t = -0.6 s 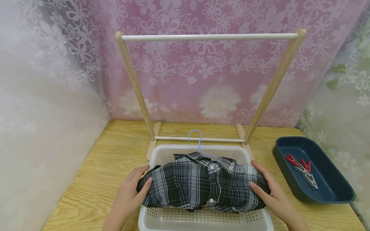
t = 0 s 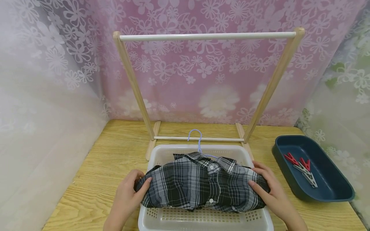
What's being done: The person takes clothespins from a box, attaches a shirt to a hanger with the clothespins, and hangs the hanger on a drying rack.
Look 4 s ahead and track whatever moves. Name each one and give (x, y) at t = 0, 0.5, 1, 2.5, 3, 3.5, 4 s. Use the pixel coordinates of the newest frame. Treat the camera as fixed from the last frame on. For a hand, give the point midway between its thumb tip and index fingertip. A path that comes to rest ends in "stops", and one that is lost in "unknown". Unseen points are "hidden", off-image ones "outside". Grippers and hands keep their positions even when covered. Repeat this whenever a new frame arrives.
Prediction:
left hand: (153, 178) (152, 181) (151, 178) (139, 178) (141, 177) (148, 179) (146, 175)
right hand: (252, 175) (256, 179) (260, 179) (275, 185) (276, 180) (277, 178) (281, 180)

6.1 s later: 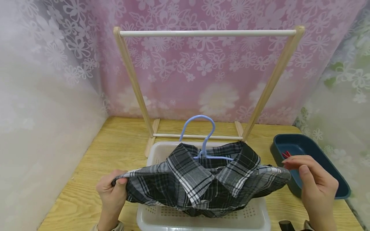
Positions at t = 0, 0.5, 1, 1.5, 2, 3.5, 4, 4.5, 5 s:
red clothespin: (287, 155) (287, 155) (287, 155) (287, 155) (287, 155) hidden (294, 159) (293, 158) (295, 155)
left hand: (132, 178) (131, 178) (130, 179) (130, 178) (130, 179) (130, 180) (131, 177) (131, 177) (133, 170)
right hand: (298, 162) (316, 155) (321, 156) (314, 153) (311, 146) unknown

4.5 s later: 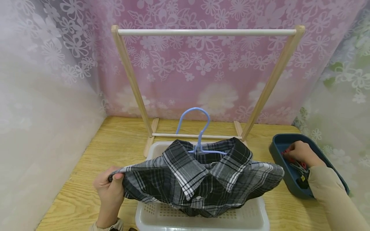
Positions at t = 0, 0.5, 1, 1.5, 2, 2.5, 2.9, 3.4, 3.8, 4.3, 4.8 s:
red clothespin: (288, 156) (291, 152) (295, 144) (289, 138) (271, 136) (261, 136) (248, 137) (221, 138) (192, 144) (169, 141) (147, 145)
left hand: (128, 173) (130, 167) (132, 163) (133, 161) stops
right hand: (289, 155) (290, 150) (292, 140) (287, 135) (273, 134) (264, 134) (251, 137) (225, 141) (195, 149) (169, 147) (148, 150)

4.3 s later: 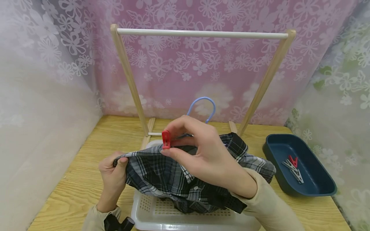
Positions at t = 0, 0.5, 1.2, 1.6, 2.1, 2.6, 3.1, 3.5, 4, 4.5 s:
red clothespin: (166, 140) (145, 144) (140, 147) (142, 151) (143, 151) (143, 151) (141, 152) (138, 151) (133, 148) (130, 148)
left hand: (132, 160) (133, 160) (133, 160) (134, 161) (132, 162) (133, 162) (132, 162) (130, 161) (126, 160) (124, 160)
right hand: (167, 145) (146, 148) (142, 150) (145, 153) (147, 153) (147, 154) (141, 155) (156, 167) (199, 176) (241, 173)

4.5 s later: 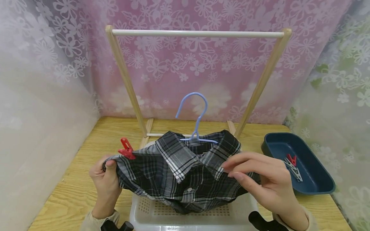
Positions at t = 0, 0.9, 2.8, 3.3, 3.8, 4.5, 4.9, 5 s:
red clothespin: (292, 160) hidden hidden (285, 151) (285, 150) (291, 148) (294, 145) (294, 143)
right hand: (237, 174) (283, 148) unknown

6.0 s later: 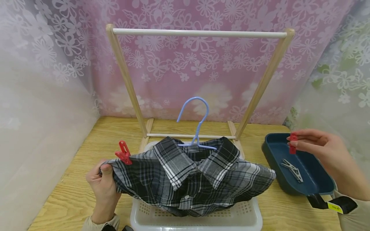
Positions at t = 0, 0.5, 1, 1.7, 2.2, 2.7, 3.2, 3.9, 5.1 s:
red clothespin: (293, 144) (284, 146) (272, 151) (263, 155) (260, 159) (260, 159) (256, 161) stops
right hand: (293, 138) (290, 142) (280, 146) (273, 150) (271, 155) (271, 155) (266, 157) (264, 159) (268, 157)

